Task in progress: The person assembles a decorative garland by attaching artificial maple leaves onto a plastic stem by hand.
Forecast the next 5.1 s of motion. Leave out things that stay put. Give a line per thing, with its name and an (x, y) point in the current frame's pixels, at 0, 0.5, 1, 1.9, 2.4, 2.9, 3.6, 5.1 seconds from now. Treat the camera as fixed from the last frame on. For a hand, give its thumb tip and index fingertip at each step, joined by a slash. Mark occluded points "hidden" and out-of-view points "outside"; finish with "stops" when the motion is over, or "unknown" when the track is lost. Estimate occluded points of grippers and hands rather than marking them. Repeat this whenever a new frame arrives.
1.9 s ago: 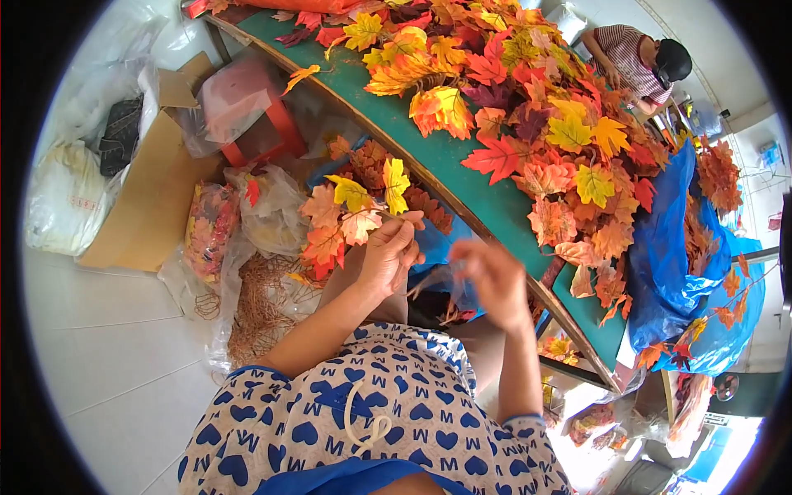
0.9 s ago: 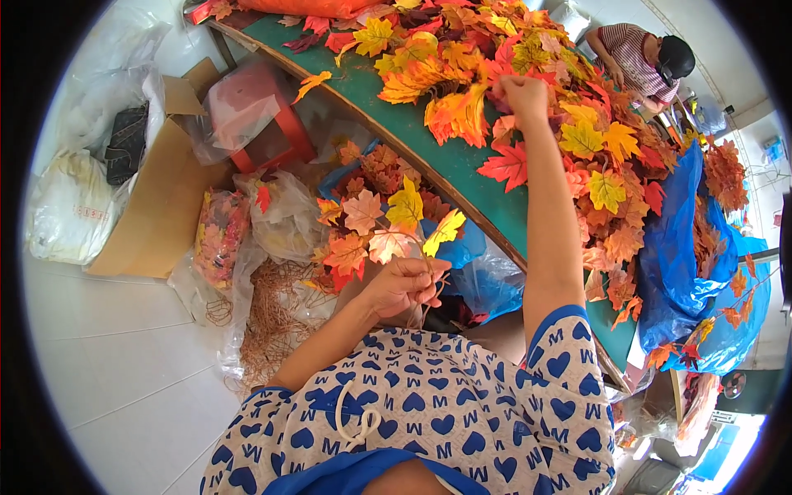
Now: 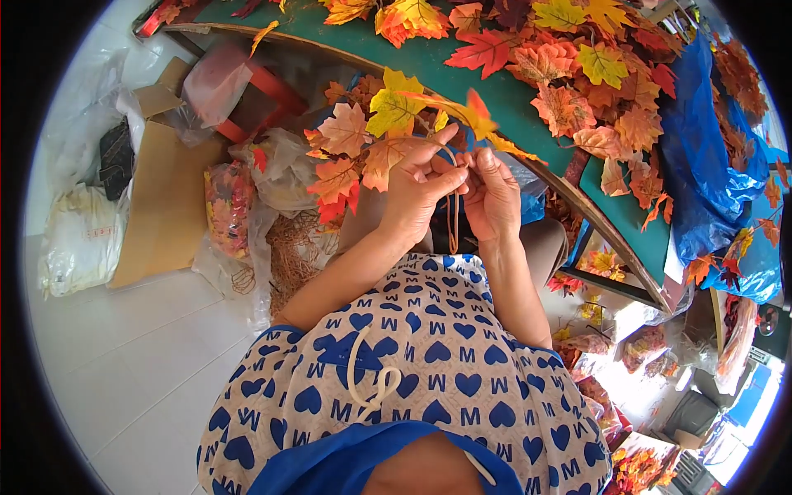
maple leaf garland on plastic stem: (368, 142) (366, 144) (366, 145) (368, 147) (371, 129) (358, 135) (355, 140) (387, 172)
yellow-orange maple leaf sprig: (476, 121) (467, 123) (466, 122) (462, 151) (425, 103) (348, 135) (342, 143) (462, 163)
right hand: (490, 152)/(476, 152) (482, 155)/(470, 156) (484, 156)/(472, 157) (459, 170)/(459, 169) (443, 196)/(439, 180) (455, 206)/(451, 188) (591, 122)/(590, 110) (460, 176)/(473, 167)

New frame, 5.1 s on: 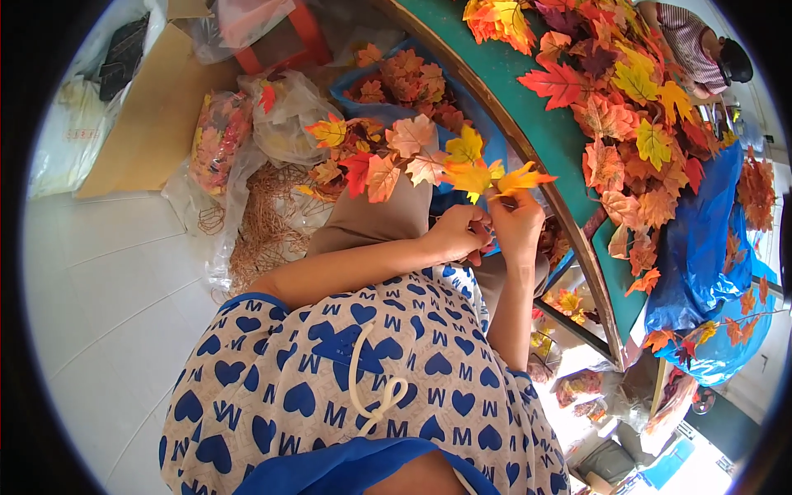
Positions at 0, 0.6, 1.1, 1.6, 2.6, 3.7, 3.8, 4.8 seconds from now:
maple leaf garland on plastic stem: (415, 161) (418, 158) (428, 165) (429, 164) (440, 159) (438, 161) stops
yellow-orange maple leaf sprig: (495, 181) (505, 183) (502, 190) (501, 187) (471, 152) (471, 161) (470, 160) (470, 152)
peach maple leaf sprig: (620, 208) (620, 208) (620, 208) (620, 208) (645, 220) (537, 182) stops
left hand: (489, 238)/(493, 234) (483, 234)/(488, 228) (484, 239)/(488, 233) (484, 240)/(490, 234) (502, 210)/(510, 187) (510, 220)/(517, 180) (511, 220)/(517, 180) (507, 209)/(512, 170)
right hand: (487, 192)/(501, 187) (518, 192)/(506, 190) (528, 201)/(513, 185) (520, 198)/(508, 186) (622, 220)/(624, 222) (530, 207)/(519, 206) (530, 207)/(518, 207) (521, 203)/(508, 203)

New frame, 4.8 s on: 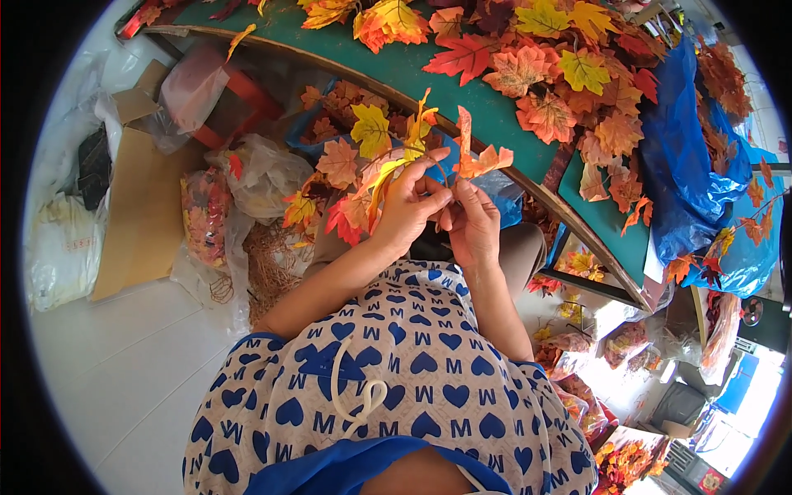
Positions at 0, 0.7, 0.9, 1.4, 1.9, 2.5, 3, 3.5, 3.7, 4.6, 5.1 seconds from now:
maple leaf garland on plastic stem: (368, 170) (358, 169) (341, 153) (359, 154) (333, 152) (349, 167) (348, 178) (327, 180) (324, 183) (302, 164) (311, 170)
peach maple leaf sprig: (476, 151) (445, 155) (426, 121) (431, 138) hidden hidden hidden hidden hidden hidden hidden
left hand: (452, 192)/(447, 154) (432, 185)/(429, 160) (411, 158)/(407, 135) (414, 186)/(428, 180) (394, 177)/(401, 165) (397, 191)/(405, 170) (395, 182)/(404, 162) (386, 181)/(396, 166) (378, 180)/(388, 166) (356, 155)/(357, 134) (367, 165)/(370, 145)
right hand: (467, 182)/(455, 186) (441, 187)/(433, 189) (440, 197)/(434, 191) (440, 202)/(433, 195) (499, 182)/(497, 173) (595, 201)/(599, 194) (616, 195)/(616, 176) (609, 161)/(602, 140) (518, 45)/(508, 31) (441, 112)/(432, 104) (503, 46)/(491, 36)

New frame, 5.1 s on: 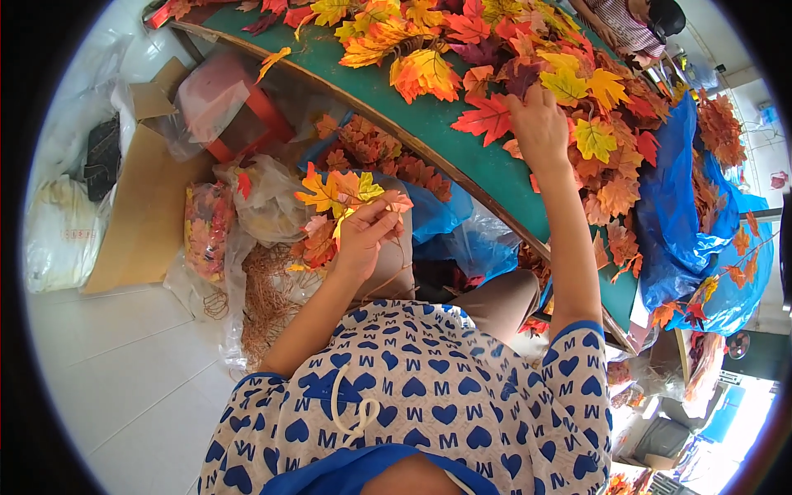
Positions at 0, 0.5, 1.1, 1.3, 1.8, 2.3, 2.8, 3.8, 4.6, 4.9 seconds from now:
maple leaf garland on plastic stem: (337, 210) (347, 206) (367, 210) (370, 209) (370, 215) (370, 217) (368, 210) (376, 216) (376, 214) (375, 208)
red and purple maple leaf sprig: (495, 111) (565, 158) (487, 219) (490, 218) (506, 227) (520, 227) (503, 229) (489, 232) stops
left hand: (392, 213)/(395, 192) (424, 215)/(426, 196) (454, 226)/(454, 199) (458, 231)/(459, 203) (464, 243)/(471, 226) (462, 254)/(478, 236) (465, 244)/(471, 227) (468, 246)/(471, 223) (467, 248)/(472, 236) (458, 250)/(465, 232)
right hand: (526, 111)/(516, 100) (537, 161)/(531, 154) (473, 220)/(469, 213) (480, 222)/(476, 213) (492, 235)/(491, 225) (507, 237)/(507, 227) (493, 238)/(487, 230) (484, 240)/(476, 233) (482, 241)/(475, 235) (474, 243)/(470, 238)

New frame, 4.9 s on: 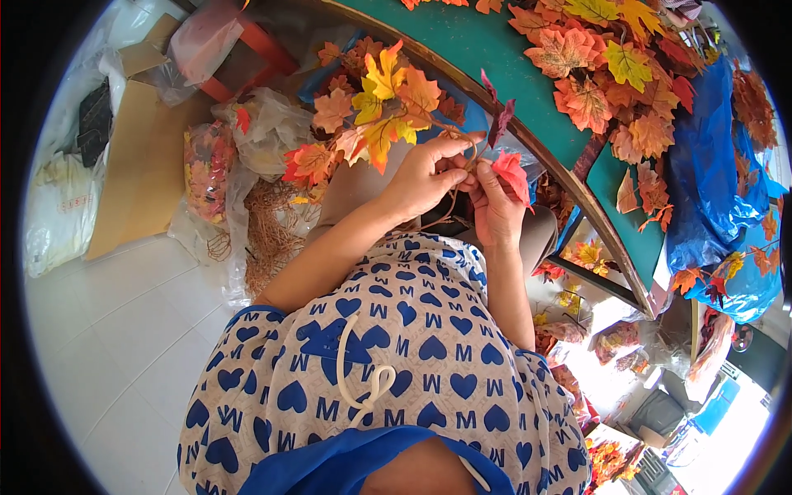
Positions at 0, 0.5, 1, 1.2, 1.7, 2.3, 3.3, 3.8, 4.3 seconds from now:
red and purple maple leaf sprig: (506, 153) (481, 161) (463, 114) (422, 135) (337, 133) (358, 150) (347, 149) (359, 145) (357, 145)
left hand: (468, 171)/(477, 151) (451, 170)/(458, 153) (448, 147)/(449, 139) (437, 144)/(437, 140) (377, 142)/(380, 139) (392, 178)/(400, 174) (381, 180)/(390, 178) (389, 177)/(398, 174) (388, 175)/(397, 173)
right hand: (487, 164)/(483, 159) (460, 173)/(457, 170) (457, 179)/(459, 164) (447, 194)/(451, 163) (526, 164)/(529, 143) (666, 99)/(675, 70) (533, 47)/(530, 38) (661, 145)/(681, 145) (627, 115)/(634, 114)

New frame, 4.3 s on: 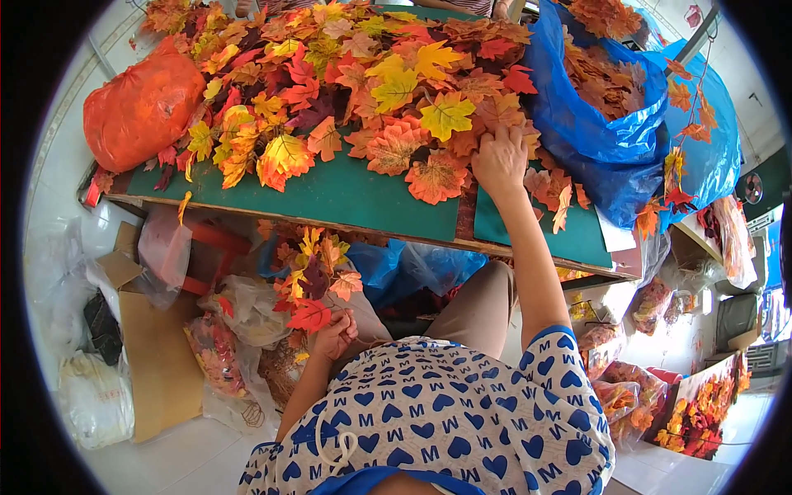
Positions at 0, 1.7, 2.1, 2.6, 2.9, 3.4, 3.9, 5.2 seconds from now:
maple leaf garland on plastic stem: (312, 275) (315, 273) (311, 280) (311, 277) (315, 276) (313, 273) (300, 272) (296, 284)
red and purple maple leaf sprig: (311, 303) (312, 304) (310, 308) (309, 308) (313, 305) (310, 303) (287, 277) (302, 284)
orange-brown maple leaf sprig: hidden hidden hidden (468, 95) (476, 95) (474, 111) (373, 237) (350, 264)
left hand: (345, 315)/(351, 310) (346, 317)/(352, 312) (342, 319)/(348, 313) (342, 320)/(347, 314) (346, 318)/(351, 312) (345, 316)/(349, 310) (337, 285)/(332, 258) (348, 291)/(338, 260)
right hand: (485, 150)/(491, 143) (360, 145)/(356, 98) (421, 217)/(410, 178) (478, 184)/(486, 174) (456, 125)/(461, 123) (475, 104)/(470, 99) (381, 243)/(379, 243) (365, 278)/(360, 270)

